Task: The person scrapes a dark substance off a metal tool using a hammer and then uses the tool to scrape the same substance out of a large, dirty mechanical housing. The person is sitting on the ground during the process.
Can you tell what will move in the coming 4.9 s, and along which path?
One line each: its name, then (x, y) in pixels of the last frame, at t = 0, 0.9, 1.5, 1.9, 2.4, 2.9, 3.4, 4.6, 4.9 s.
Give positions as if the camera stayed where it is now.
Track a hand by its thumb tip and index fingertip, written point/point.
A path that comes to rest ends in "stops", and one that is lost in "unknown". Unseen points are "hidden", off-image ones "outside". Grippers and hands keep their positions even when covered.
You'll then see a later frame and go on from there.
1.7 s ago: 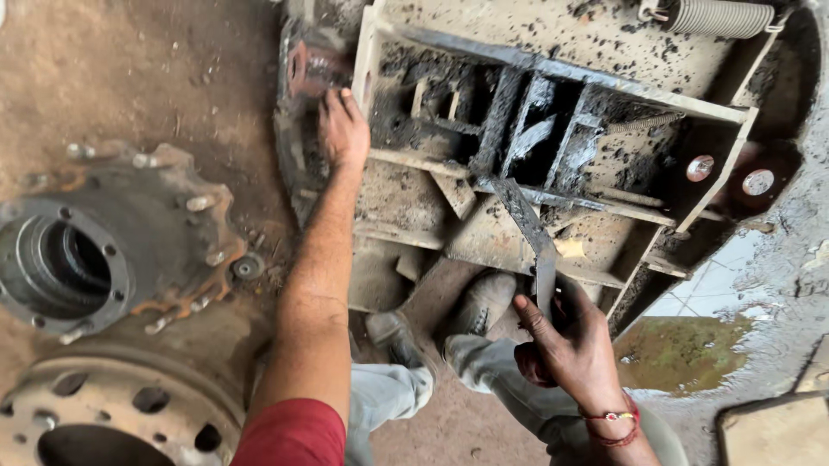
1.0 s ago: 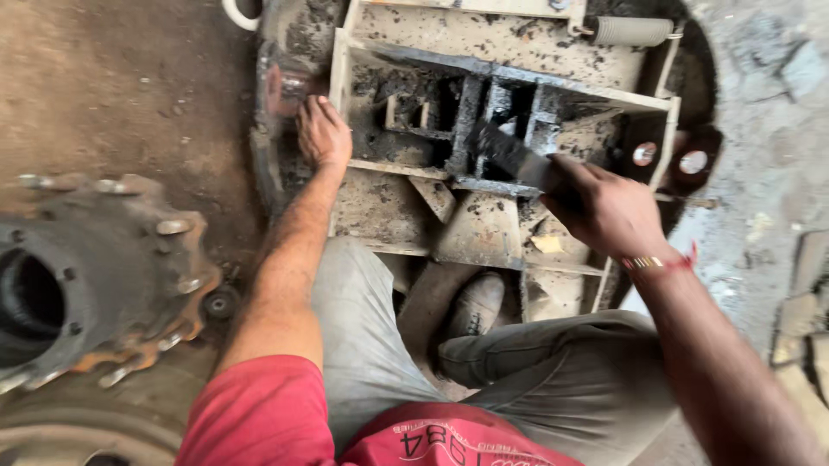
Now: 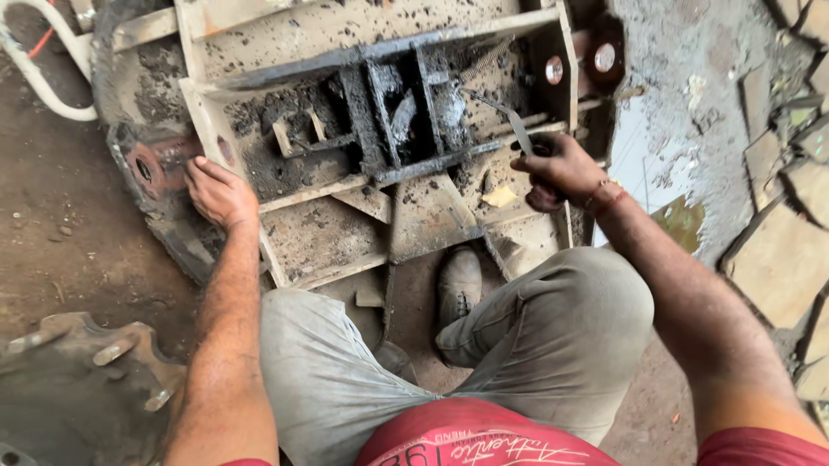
flat metal scraper with red rag at the grip: (519, 131) (529, 175) (513, 145) (490, 150) (489, 138) (504, 131) (456, 111) (504, 124) (522, 135)
right hand: (514, 163)/(519, 146) (542, 196)/(537, 189) (514, 170)/(527, 151) (492, 171)/(507, 154) (483, 142)/(491, 136) (505, 155)/(513, 142) (473, 125)/(490, 155) (502, 145)/(523, 149) (518, 152)/(524, 172)

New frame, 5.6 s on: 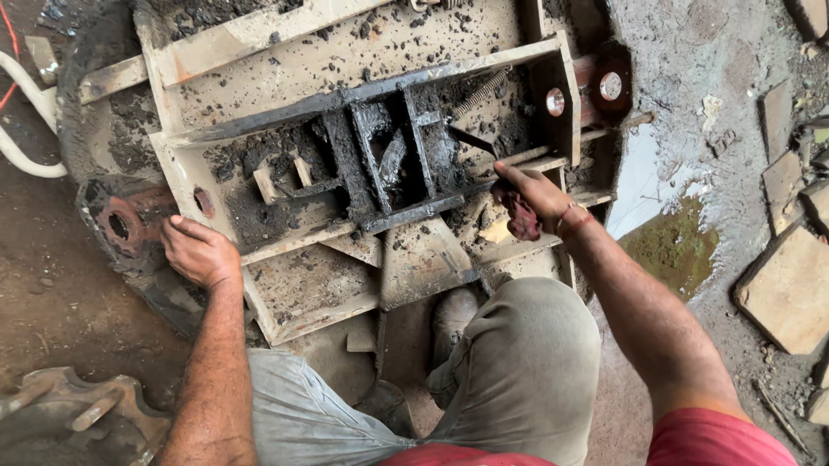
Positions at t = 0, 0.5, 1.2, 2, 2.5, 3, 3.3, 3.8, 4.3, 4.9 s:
flat metal scraper with red rag at the grip: (492, 151) (483, 125) (488, 130) (469, 130) (490, 139) (518, 170) (489, 148) (519, 190) (498, 215) (441, 209)
left hand: (176, 213)/(181, 219) (174, 213)/(178, 218) (176, 213)/(178, 216) (179, 212)/(184, 216) (180, 211)/(185, 215) (181, 210)/(186, 213) (178, 210)/(184, 213) (176, 213)/(184, 219) (170, 209)/(160, 211) (311, 197)/(302, 193)
right hand: (501, 161)/(497, 190) (491, 138)/(488, 175) (494, 139)/(494, 176) (481, 131)/(489, 165) (495, 148)/(492, 180) (505, 177)/(531, 195) (496, 160)/(506, 192) (509, 213)/(534, 205) (511, 245)/(523, 227) (456, 242)/(461, 192)

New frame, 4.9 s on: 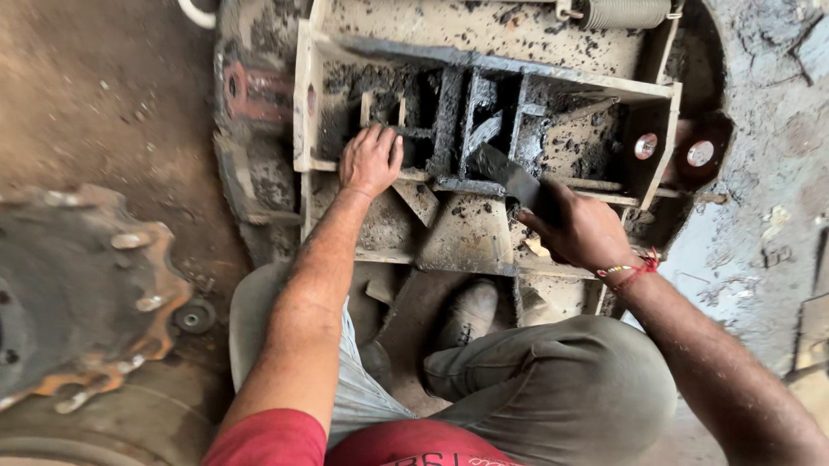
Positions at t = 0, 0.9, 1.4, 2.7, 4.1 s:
flat metal scraper with red rag at the grip: (521, 184) (478, 175) (473, 167) (474, 171) (470, 142)
left hand: (397, 137)/(389, 133) (410, 158)/(400, 154) (413, 158)/(401, 153) (410, 152)/(401, 146) (412, 157)/(402, 153)
right hand: (523, 218)/(544, 176) (473, 194)/(497, 163) (493, 193)/(498, 177) (472, 195)/(480, 178) (471, 170)/(483, 158)

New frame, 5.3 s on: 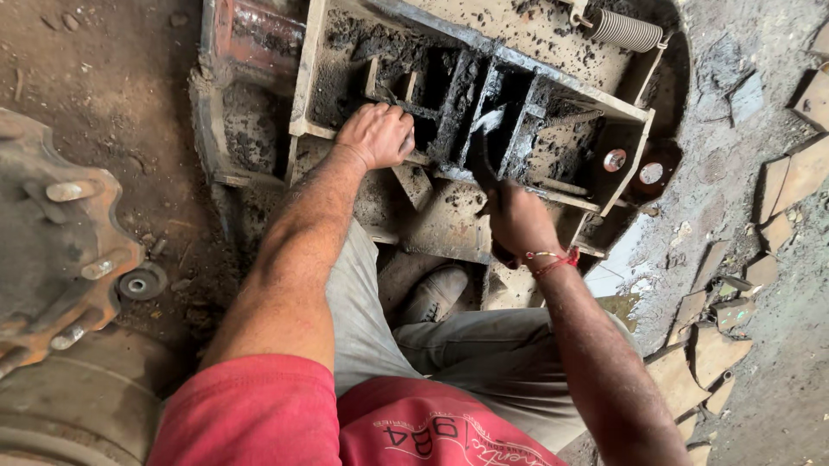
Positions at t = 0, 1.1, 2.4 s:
flat metal scraper with red rag at the grip: (483, 168) (443, 142) (436, 143)
left hand: (410, 138)/(396, 127) (406, 115)/(400, 104) (403, 105)/(398, 95)
right hand: (491, 193)/(500, 203) (456, 154)/(462, 160) (451, 156)/(458, 156)

